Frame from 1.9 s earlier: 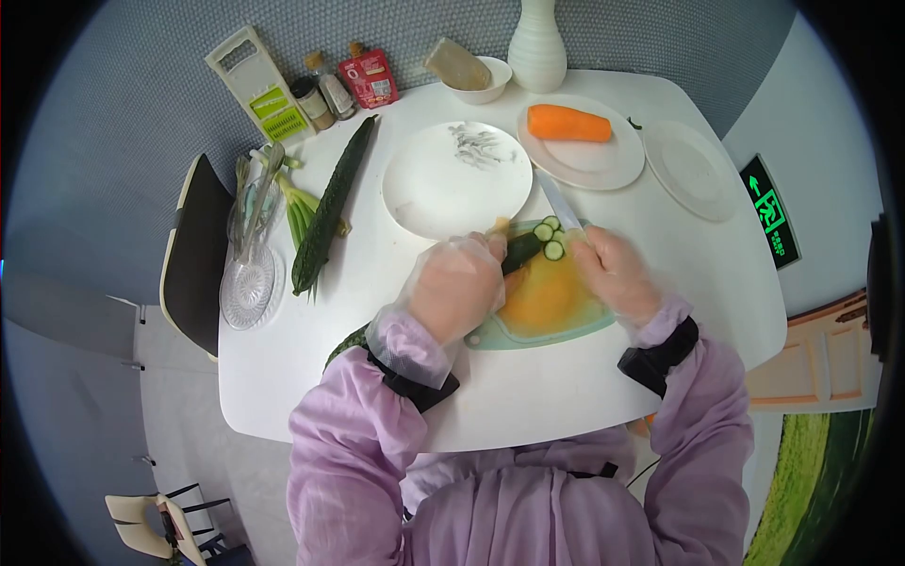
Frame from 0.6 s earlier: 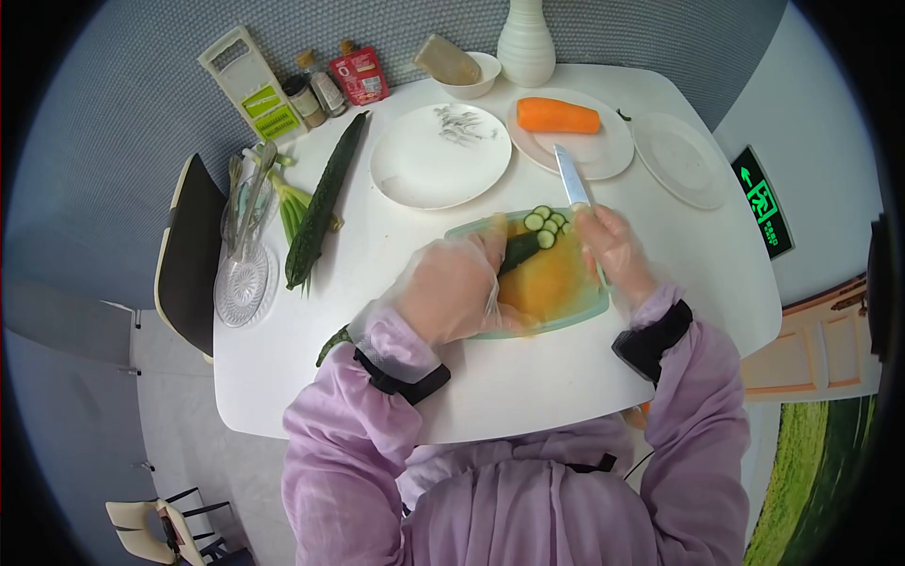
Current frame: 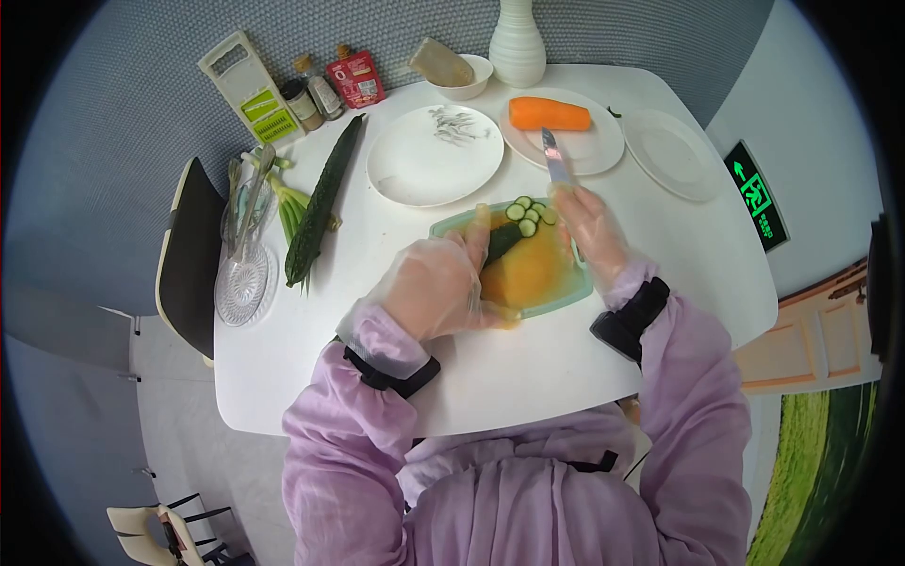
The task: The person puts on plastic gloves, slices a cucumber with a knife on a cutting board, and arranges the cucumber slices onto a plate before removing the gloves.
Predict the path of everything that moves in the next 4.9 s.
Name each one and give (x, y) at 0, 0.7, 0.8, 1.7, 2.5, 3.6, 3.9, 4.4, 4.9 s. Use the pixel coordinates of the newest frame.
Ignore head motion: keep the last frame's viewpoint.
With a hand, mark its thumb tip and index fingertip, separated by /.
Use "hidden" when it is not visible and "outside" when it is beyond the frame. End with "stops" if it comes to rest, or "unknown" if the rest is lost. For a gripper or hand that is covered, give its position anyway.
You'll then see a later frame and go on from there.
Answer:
knife with pale green handle: (561, 177) (526, 210) (528, 214) (525, 229) (525, 237) (529, 235) (528, 234) (522, 235) (517, 242)
left hand: (505, 316)/(477, 212) (479, 254)/(469, 209) (480, 255)/(471, 207) (477, 256)/(465, 223) (474, 254)/(466, 222) (478, 257)/(465, 230) (478, 257)/(466, 233) (479, 254)/(468, 214) (474, 256)/(466, 220)
right hand: (560, 194)/(554, 211) (543, 240)/(554, 245) (546, 244)/(555, 247) (541, 261)/(553, 263) (539, 272)/(543, 267) (543, 266)/(551, 267) (542, 264)/(552, 266) (536, 270)/(541, 266) (534, 279)/(535, 272)

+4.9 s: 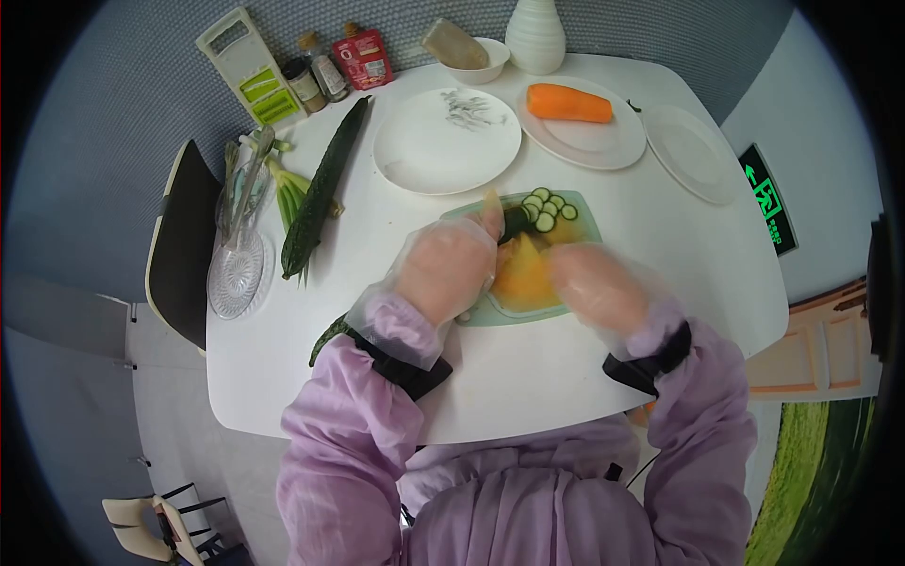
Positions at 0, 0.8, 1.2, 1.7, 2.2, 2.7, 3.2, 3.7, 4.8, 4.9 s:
right hand: (554, 279)/(554, 271) (562, 267)/(572, 269) (557, 269)/(566, 267) (555, 285)/(559, 279) (576, 283)/(569, 263) (559, 269)/(570, 271) (560, 269)/(570, 271) (552, 272)/(557, 269) (562, 273)/(566, 273) (562, 271)/(569, 273)

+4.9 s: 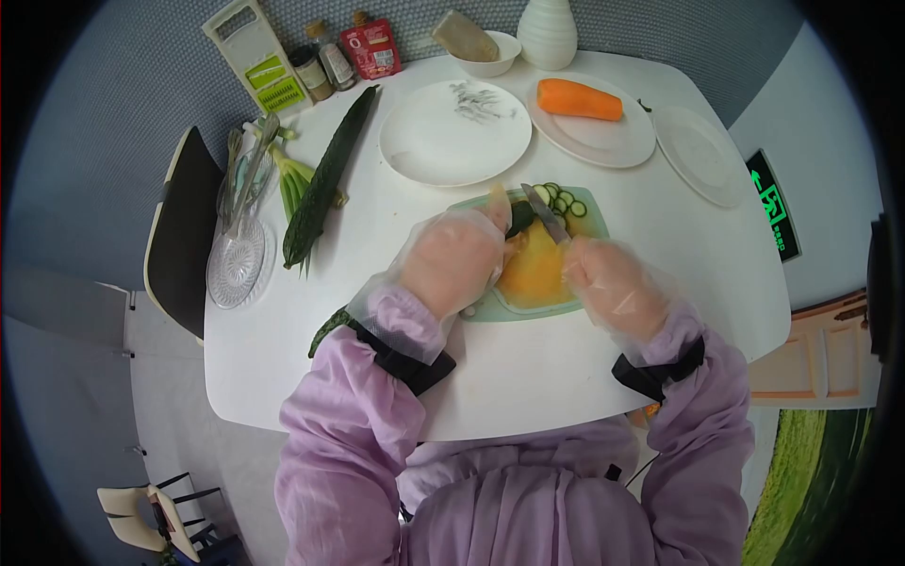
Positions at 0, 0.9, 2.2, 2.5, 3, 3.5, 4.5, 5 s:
knife with pale green handle: (556, 228) (550, 234) (556, 235) (560, 240) (559, 243) stops
long cucumber with cut end: (519, 216) (518, 218) (557, 232) stops
bunch of cucumber slices: (560, 202) (560, 202) (560, 202) (560, 202) (563, 206) (558, 212) (564, 222) (567, 221)
left hand: (499, 246)/(489, 209) (503, 243)/(491, 202) (520, 205)/(510, 188) (538, 188)/(536, 183) (543, 192)/(559, 166) (528, 215)/(541, 187) (541, 224)/(553, 198) (549, 226)/(560, 206)
right hand: (570, 268)/(577, 270) (561, 274)/(569, 272) (575, 284)/(568, 273) (571, 280)/(571, 273) (574, 287)/(576, 289) (573, 286)/(578, 286) stops

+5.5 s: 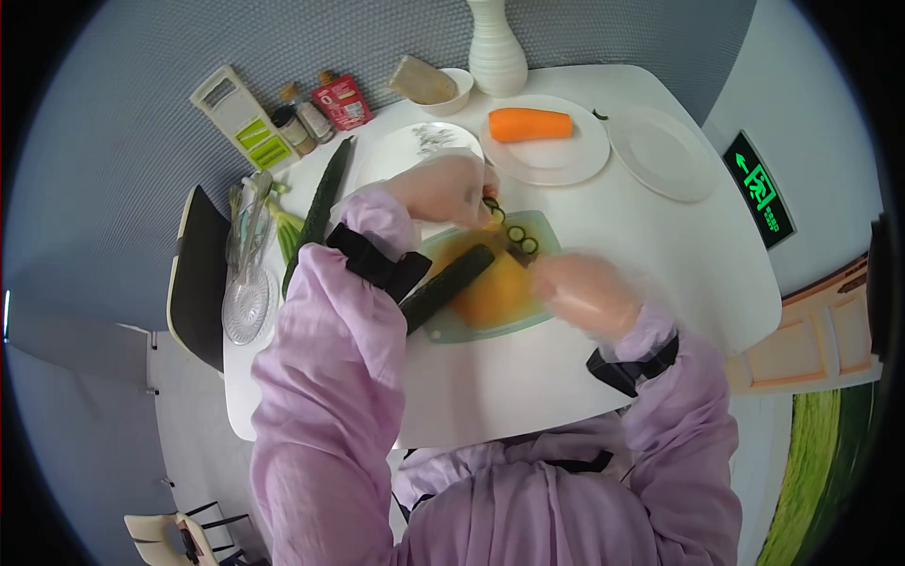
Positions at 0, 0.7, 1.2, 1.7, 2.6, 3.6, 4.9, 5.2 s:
knife with pale green handle: (523, 259) (532, 279) (532, 279) hidden hidden hidden hidden hidden
bunch of cucumber slices: (495, 214) (417, 238) (373, 195) (337, 181) (341, 187) (346, 190) stops
round cucumber slice: hidden hidden hidden hidden hidden (389, 173) (369, 176) (369, 176)
small round cucumber slice: hidden hidden hidden hidden hidden hidden (390, 172) (401, 188)
left hand: (483, 224)/(485, 203) (427, 231)/(429, 237) (383, 189)/(390, 188) (339, 171)/(346, 174) (343, 173)/(352, 175) (349, 179)/(355, 174) (355, 176)/(366, 179) (347, 183)/(356, 179)
right hand: (542, 289)/(547, 287) (536, 261)/(551, 253) (401, 169)/(405, 175) (399, 157)/(412, 157) (383, 150)/(393, 152) (397, 162)/(410, 166) (399, 167)/(409, 170) (432, 188)/(435, 183)

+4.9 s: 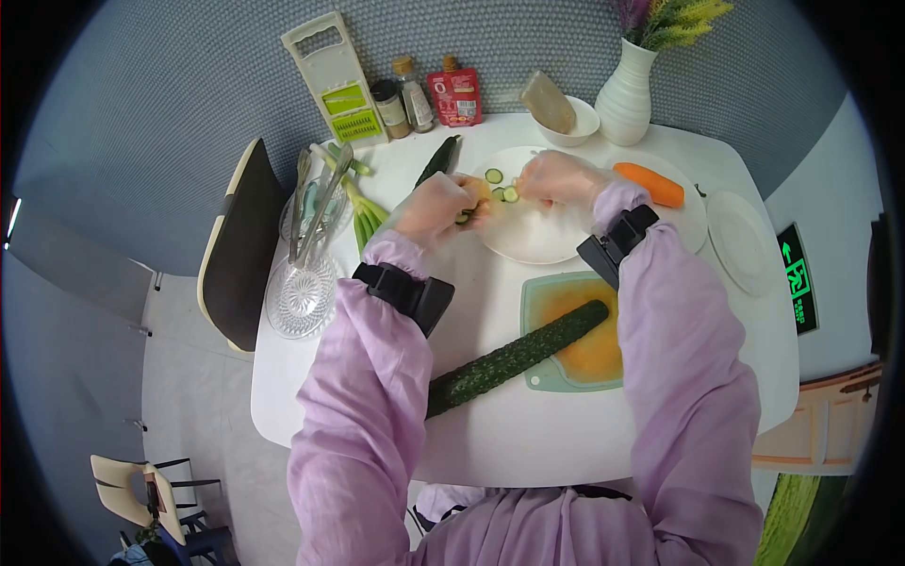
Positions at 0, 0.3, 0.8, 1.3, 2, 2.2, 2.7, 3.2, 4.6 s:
bunch of cucumber slices: (470, 208) (464, 208) (477, 223) (474, 225) (461, 225) (464, 227) (458, 225) (459, 228) (478, 223)
larger round cucumber slice: hidden hidden (494, 200) (496, 201) (515, 228) (515, 228) (513, 242) (514, 231) (513, 231)
left hand: (489, 193)/(495, 198) (472, 196)/(482, 193) (494, 213)/(497, 219) (490, 216)/(486, 227) (472, 211)/(482, 214) (484, 212)/(486, 224) (469, 218)/(470, 225) (472, 218)/(475, 228) (497, 198)/(493, 213)
right hand: (526, 193)/(532, 198) (542, 220)/(545, 216) (495, 194)/(505, 202) (507, 197)/(511, 203) (518, 215)/(538, 221) (515, 197)/(528, 213) (519, 235)/(523, 231) (523, 233)/(518, 222) (522, 194)/(513, 198)

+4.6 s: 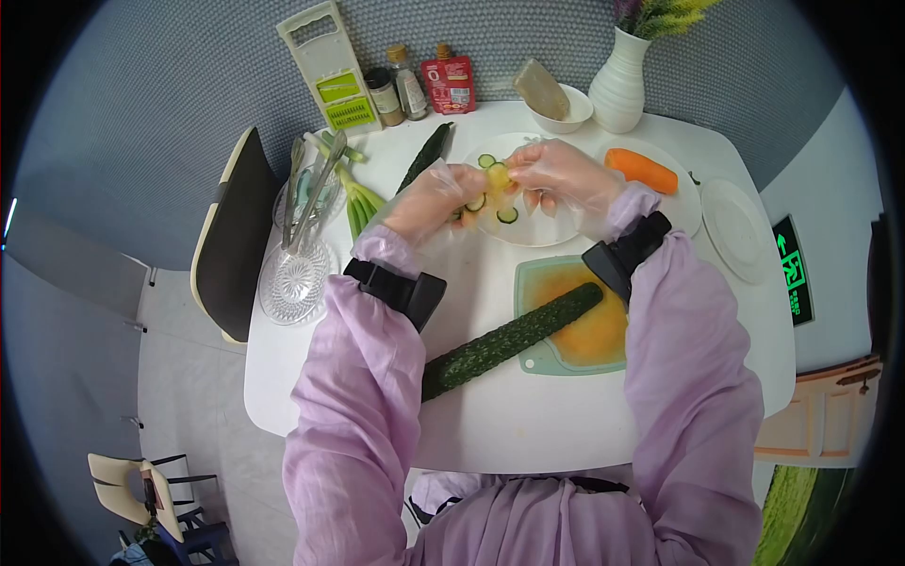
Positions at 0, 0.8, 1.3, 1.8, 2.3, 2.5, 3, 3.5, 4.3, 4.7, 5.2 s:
bunch of cucumber slices: (471, 204) (444, 211) (445, 217) (444, 214) (446, 200) (455, 195) (441, 197) (443, 200) (438, 202) (439, 202) (470, 212)
pale round cucumber slice: (498, 175) (527, 224) (518, 164) (502, 154) (499, 154) (499, 154) (499, 154) (499, 154) (499, 154) (499, 154) hidden
left hand: (490, 179)/(486, 194) (450, 199)/(460, 196) (456, 190)/(449, 214) (459, 182)/(451, 209) (459, 172)/(465, 190) (450, 155)/(468, 167) (434, 156)/(458, 172) (430, 156)/(458, 174) (426, 160)/(459, 176) (434, 159)/(462, 179) (463, 144)/(497, 174)
right hand: (515, 175)/(506, 180) (537, 217)/(548, 224) (529, 159)/(543, 170) (502, 154)/(515, 159) (507, 150)/(518, 156) (498, 178)/(500, 176) (500, 177)/(495, 175) (505, 191)/(499, 185) (518, 210)/(505, 198) (512, 203)/(506, 193) (492, 193)/(485, 180)

